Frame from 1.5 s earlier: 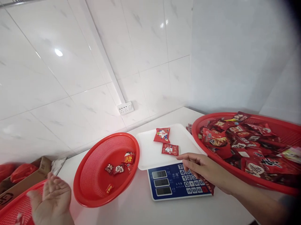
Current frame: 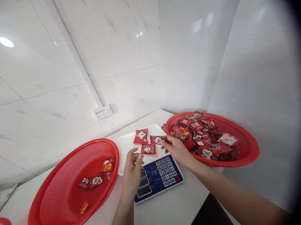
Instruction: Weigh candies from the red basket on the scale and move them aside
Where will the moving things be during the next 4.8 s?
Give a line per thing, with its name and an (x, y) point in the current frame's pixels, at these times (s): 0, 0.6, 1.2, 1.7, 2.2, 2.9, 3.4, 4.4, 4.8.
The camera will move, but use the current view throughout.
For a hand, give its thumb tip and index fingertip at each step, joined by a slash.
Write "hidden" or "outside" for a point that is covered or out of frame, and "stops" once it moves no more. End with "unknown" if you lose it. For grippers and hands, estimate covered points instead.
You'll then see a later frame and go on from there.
slim red candy bar: hidden hidden hidden hidden (149, 156) (135, 150) stops
small dark maroon candy: hidden hidden hidden hidden (163, 149) (170, 144) (152, 141) stops
left hand: (141, 154)/(138, 149) (142, 154)/(135, 149) (148, 156)/(143, 151) (149, 156)/(145, 153) (149, 159)/(146, 155) (132, 154)/(129, 147) (140, 159)/(137, 147) (144, 158)/(140, 148) (143, 158)/(139, 148)
right hand: (159, 142)/(157, 141) (212, 136)/(209, 125) (210, 127)/(211, 127) (193, 122)/(191, 123) (154, 155)/(149, 146) (160, 131)/(160, 137) (166, 131)/(166, 120) (218, 124)/(214, 120) (208, 124)/(204, 121)

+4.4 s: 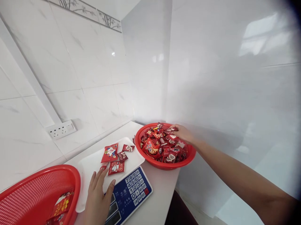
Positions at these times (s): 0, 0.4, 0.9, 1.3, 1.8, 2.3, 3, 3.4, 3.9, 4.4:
dark red candy with white round label: (128, 148) (128, 148) (128, 148) (128, 148) (128, 148) (128, 148) (128, 148) (130, 149) (126, 142) (115, 168)
dark red rectangular candy packet: hidden hidden (158, 137) (132, 160) (130, 165) stops
red candy packet with white panel: hidden (171, 142) (166, 148) (143, 165) (171, 141) hidden hidden hidden hidden hidden
left hand: (111, 179)/(107, 168) (111, 180)/(107, 168) (109, 180)/(106, 169) (112, 184)/(110, 171) (69, 187)/(66, 175) (8, 221)/(8, 209) (109, 174)/(110, 167) (128, 151)/(129, 146) (127, 144)/(126, 144) (119, 168)/(116, 155)
right hand: (172, 132)/(169, 130) (165, 133)/(162, 131) (159, 138)/(161, 136) (132, 153)/(128, 149) (167, 142)/(167, 136) (164, 151)/(164, 148) (163, 152)/(162, 150) stops

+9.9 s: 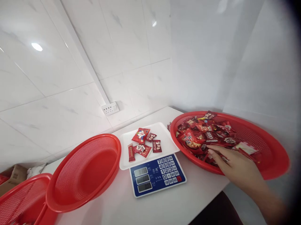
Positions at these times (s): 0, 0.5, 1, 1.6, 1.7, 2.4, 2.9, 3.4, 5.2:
large red cartoon candy packet: (141, 135) (141, 135) (141, 135) (141, 135) (141, 135) (138, 136) (115, 134) (87, 172) (87, 172)
dark red candy with white round label: (140, 149) (140, 149) (140, 149) (122, 143) (110, 143) (104, 153) stops
slim red candy bar: (131, 153) (131, 153) (131, 152) (114, 154) (111, 155) (95, 158) stops
small dark maroon candy: (151, 137) (151, 137) (151, 137) (151, 137) (151, 137) (151, 136) (119, 133) hidden hidden
pinkish red spotted candy: hidden (194, 150) (210, 150) stops
left hand: (110, 204)/(107, 200) (203, 160)/(198, 148) (142, 152)/(142, 144) (114, 144)/(121, 143) (106, 143)/(113, 139) (152, 139)/(149, 134) (117, 139)/(121, 133) (140, 156)/(150, 144) (115, 142)/(117, 135)
right hand: (210, 152)/(206, 148) (223, 145)/(218, 140) (217, 148)/(213, 143) (216, 151)/(212, 146) (215, 151)/(212, 147) (213, 151)/(210, 148) (213, 152)/(210, 148) (212, 152)/(209, 149) (217, 140)/(211, 132)

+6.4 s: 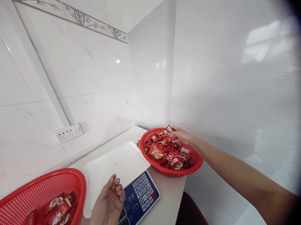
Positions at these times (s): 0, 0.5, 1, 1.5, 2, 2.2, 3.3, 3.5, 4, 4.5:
small red candy with white label: hidden hidden (122, 164) (118, 158) (116, 158) stops
red candy with black-lettered white strip: hidden hidden (105, 174) (113, 168) (121, 163) (123, 168) (125, 165) stops
red candy with checkered ends: (168, 129) (121, 171) (103, 183) (108, 182) (108, 186) (110, 184) (123, 172) (119, 174) (118, 172) (132, 135)
small orange-red candy: hidden hidden hidden hidden hidden (111, 197) (105, 181) (106, 180) (106, 185) (107, 182)
left hand: (116, 180)/(115, 175) (115, 177)/(117, 168) (100, 178)/(103, 176) (106, 177)/(106, 172) (106, 177)/(108, 171) (105, 177)/(107, 170) (105, 180)/(100, 175) (108, 179)/(101, 174) (112, 182)/(108, 174) (109, 183)/(108, 175)
right hand: (167, 135)/(166, 130) (123, 179)/(118, 171) (121, 172)/(117, 155) (121, 160)/(119, 152) (121, 160)/(120, 160) (120, 163)/(119, 158) (122, 170)/(122, 171) (123, 166)/(121, 160) (118, 178)/(117, 172) (130, 139)/(131, 136)

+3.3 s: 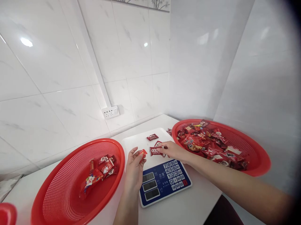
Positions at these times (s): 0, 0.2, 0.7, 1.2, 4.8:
red candy with checkered ends: (156, 151) (153, 152) (151, 150) (165, 120) hidden
small orange-red candy: (142, 153) (143, 153) (143, 157) (143, 154) (146, 145)
left hand: (142, 152)/(137, 148) (145, 152)/(138, 147) (147, 156)/(144, 149) (145, 156)/(144, 150) (153, 152)/(150, 149)
right hand: (156, 149)/(155, 150) (157, 146)/(154, 141) (151, 155)/(150, 150) (162, 123)/(163, 121) unknown

